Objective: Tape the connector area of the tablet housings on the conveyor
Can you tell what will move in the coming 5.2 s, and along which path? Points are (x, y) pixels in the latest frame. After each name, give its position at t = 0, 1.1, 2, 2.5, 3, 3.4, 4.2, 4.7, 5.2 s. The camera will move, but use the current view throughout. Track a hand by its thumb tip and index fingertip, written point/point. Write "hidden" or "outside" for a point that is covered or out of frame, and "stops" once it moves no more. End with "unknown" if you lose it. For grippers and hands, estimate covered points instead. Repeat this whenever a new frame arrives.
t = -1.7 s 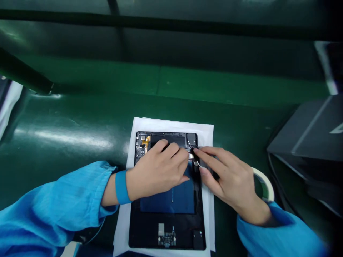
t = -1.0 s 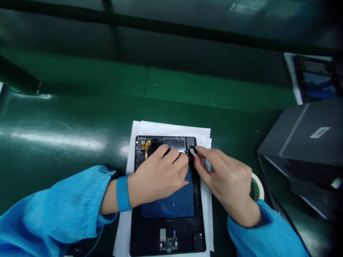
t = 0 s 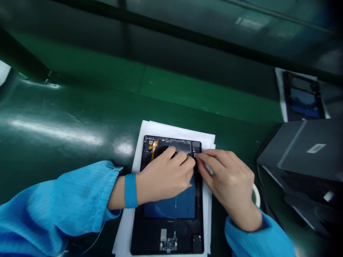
small piece of white tape: hidden hidden outside outside (240, 179) (158, 137) (156, 142) stops
left hand: (190, 182)/(187, 167) (198, 153)/(189, 157) (204, 154)/(199, 153) (200, 152)/(199, 151) (150, 166)/(154, 156) (149, 170)/(151, 150) (148, 169)/(150, 150) (148, 169)/(150, 150) (147, 167)/(149, 151)
right hand: (199, 159)/(198, 157) (209, 168)/(203, 156) outside (342, 242)/outside unknown

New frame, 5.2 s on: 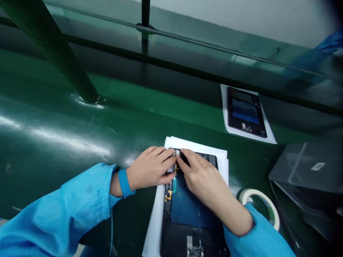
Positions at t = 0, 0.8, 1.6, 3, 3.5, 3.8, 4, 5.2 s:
black tablet housing on white sheet: (193, 211) (161, 192) (80, 146) stops
black tablet housing on white sheet: (245, 112) (245, 112) (220, 104) (190, 194) (199, 208) stops
small piece of white tape: hidden (186, 152) (104, 119) stops
small piece of white tape: (177, 153) (153, 134) (72, 109) stops
small piece of white tape: hidden hidden hidden outside (196, 158) (191, 154) (192, 155) hidden
left hand: (175, 173)/(176, 159) (159, 188)/(162, 177) (107, 199)/(110, 182) outside (187, 181)/(188, 165) (188, 180)/(187, 162) (189, 180)/(188, 163) (187, 178)/(189, 159)
right hand: (186, 168)/(177, 157) (216, 221)/(209, 207) (227, 125)/(227, 124) outside (202, 165)/(199, 160) (197, 159)/(195, 155) (196, 157)/(194, 154) (192, 164)/(189, 160)

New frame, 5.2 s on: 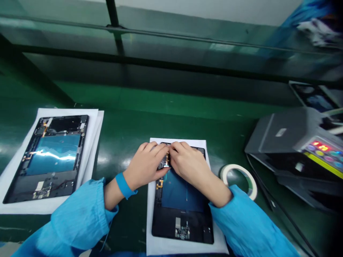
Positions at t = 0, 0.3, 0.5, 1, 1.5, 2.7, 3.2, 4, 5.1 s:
small piece of white tape: hidden hidden hidden (168, 146) (168, 147) hidden (205, 163) (176, 168) (165, 145)
left hand: (166, 168)/(166, 150) (166, 164)/(167, 148) (166, 165)/(167, 149) (166, 166)/(167, 150) (166, 168)/(167, 150) (167, 132)/(164, 135) (194, 157)/(191, 160) (178, 162)/(177, 164) (168, 170)/(167, 153)
right hand: (169, 154)/(167, 151) (186, 173)/(180, 160) (196, 185)/(190, 174) (172, 147)/(171, 146) (172, 149)/(170, 149) (170, 166)/(166, 159) (189, 169)/(183, 148) (178, 167)/(179, 166) (171, 151)/(169, 148)

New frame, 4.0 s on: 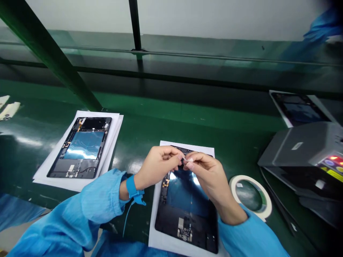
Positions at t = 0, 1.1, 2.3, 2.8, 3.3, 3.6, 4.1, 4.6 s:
small piece of white tape: (184, 160) (177, 147) (177, 148) (183, 146) stops
small piece of white tape: hidden hidden hidden (330, 176) (330, 176) (324, 183) (212, 167) (214, 177)
left hand: (186, 158)/(186, 161) (178, 171)/(178, 155) (178, 166)/(178, 151) (178, 160)/(180, 151) (178, 159)/(181, 150) (176, 160)/(180, 151) (211, 173)/(203, 169) (211, 165)/(204, 167)
right hand: (186, 164)/(187, 163) (182, 153)/(180, 150) (182, 161)/(177, 154) outside (333, 195)/outside (325, 194)/(322, 190) (216, 176)/(212, 164) (218, 177)/(211, 164)

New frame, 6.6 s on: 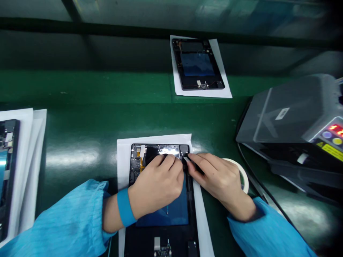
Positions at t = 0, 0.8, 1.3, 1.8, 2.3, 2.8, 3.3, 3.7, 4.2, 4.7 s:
black tablet housing on white sheet: (198, 64) (198, 64) (198, 64) (198, 64) (198, 64) (166, 60) (193, 80) (173, 152) (162, 192) (167, 206)
small piece of white tape: hidden hidden hidden hidden hidden hidden hidden outside outside (305, 240)
left hand: (180, 175)/(178, 170) (179, 175)/(179, 169) (178, 174)/(179, 165) (181, 175)/(179, 164) (171, 119)/(167, 108) (160, 87)/(160, 88) (168, 112)/(154, 110) unknown
right hand: (190, 161)/(189, 157) (189, 161)/(186, 158) (189, 166)/(184, 159) (190, 172)/(183, 163) (207, 170)/(199, 153) (201, 174)/(189, 167) (204, 172)/(191, 164) (250, 173)/(241, 163) outside (296, 232)/(301, 236)

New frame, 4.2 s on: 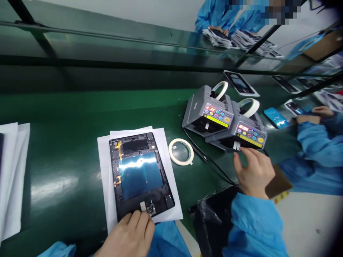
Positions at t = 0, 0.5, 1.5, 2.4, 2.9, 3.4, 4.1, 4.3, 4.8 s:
black tablet housing on white sheet: (140, 176) (144, 183) stops
small piece of white tape: (236, 146) (200, 159) (117, 146) (118, 147) (118, 148) (120, 145) stops
small piece of white tape: hidden hidden hidden hidden hidden (197, 128) (197, 132) (159, 149) (154, 145)
left hand: (142, 228)/(150, 224) (128, 198)/(124, 194) (126, 169)/(122, 153) (126, 168)/(122, 153) (126, 169)/(121, 154) (123, 164)/(121, 149) (122, 163)/(121, 149) (122, 163)/(121, 149) (156, 155)/(150, 154)
right hand: (237, 155)/(239, 148) (205, 164)/(203, 162) (126, 147)/(123, 146) (125, 148)/(123, 147) (124, 151)/(121, 148) (153, 157)/(146, 151) (200, 139)/(198, 138) (165, 153)/(162, 151) (159, 151)/(152, 146)

